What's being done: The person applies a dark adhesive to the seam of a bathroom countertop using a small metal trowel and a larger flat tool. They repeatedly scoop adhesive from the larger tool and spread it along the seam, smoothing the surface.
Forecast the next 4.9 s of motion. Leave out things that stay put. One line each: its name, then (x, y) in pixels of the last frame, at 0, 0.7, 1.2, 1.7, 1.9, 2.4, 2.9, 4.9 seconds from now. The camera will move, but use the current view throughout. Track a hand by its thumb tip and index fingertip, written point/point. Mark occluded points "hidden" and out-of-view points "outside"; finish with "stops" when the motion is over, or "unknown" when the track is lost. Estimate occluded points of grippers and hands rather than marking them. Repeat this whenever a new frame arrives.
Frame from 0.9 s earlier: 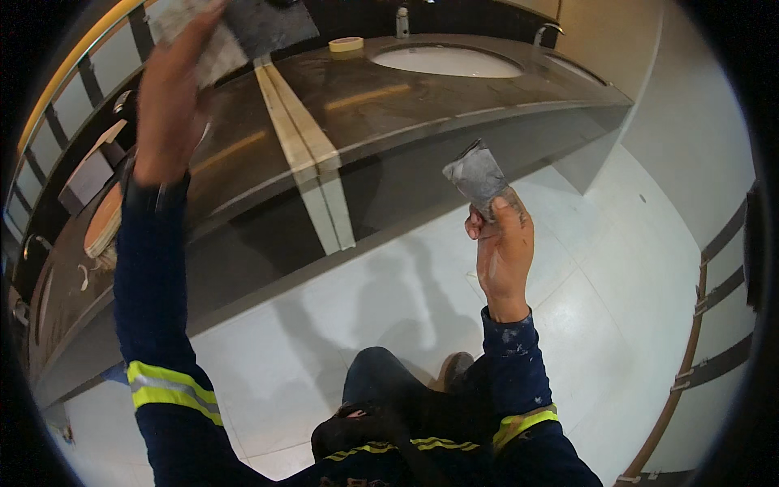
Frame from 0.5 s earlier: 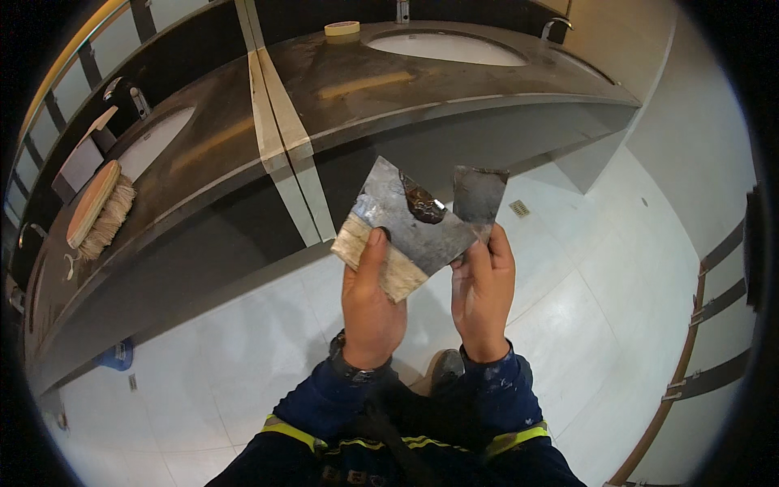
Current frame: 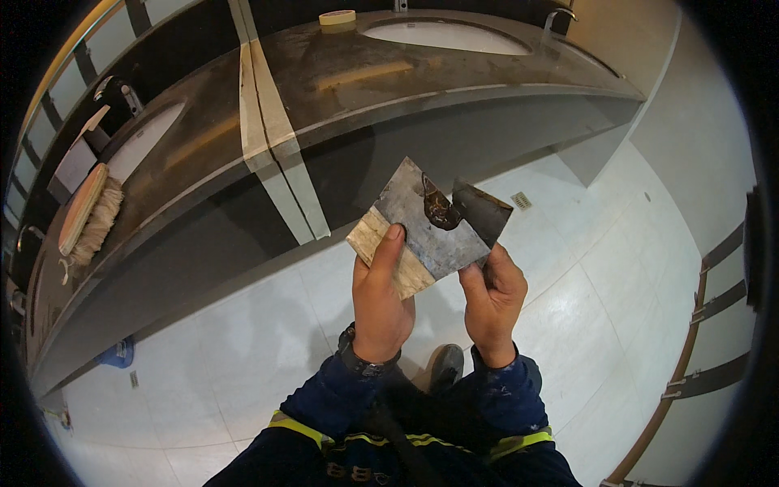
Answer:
wide metal scraper with wooden handle: (414, 229) (430, 253) (421, 249) (466, 273) (464, 269) (379, 239) (442, 309) (148, 124)
small metal putty knife: (482, 218) hidden hidden (518, 256) (503, 254) (461, 248) (478, 244) (312, 242)
left hand: (388, 231)/(393, 210) (404, 251)/(415, 225) (398, 254)/(399, 222) (442, 264)/(456, 248) (444, 265)/(454, 246) (364, 258)/(368, 228) (430, 311)/(430, 297) (115, 142)/(116, 110)
right hand: (461, 265)/(464, 233) (468, 268)/(467, 229) (473, 243)/(471, 213) (514, 234)/(476, 235) (493, 223)/(468, 232) (482, 243)/(477, 250) (509, 239)/(496, 246) (315, 262)/(318, 252)

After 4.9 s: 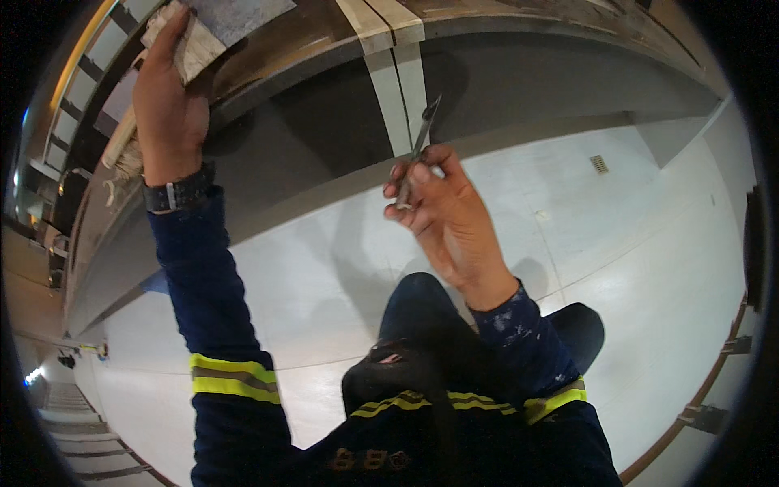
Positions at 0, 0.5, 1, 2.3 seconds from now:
wide metal scraper with wooden handle: (223, 22) (218, 22) (220, 19) (255, 37)
small metal putty knife: (420, 144) (392, 126) (359, 85) (464, 107)
left hand: (181, 40)/(182, 12) (179, 27)/(195, 12) (185, 28)/(198, 9) (209, 34)/(223, 13)
right hand: (423, 165)/(425, 157) (388, 151)/(389, 131) (362, 100)/(349, 83) (476, 113)/(460, 116)

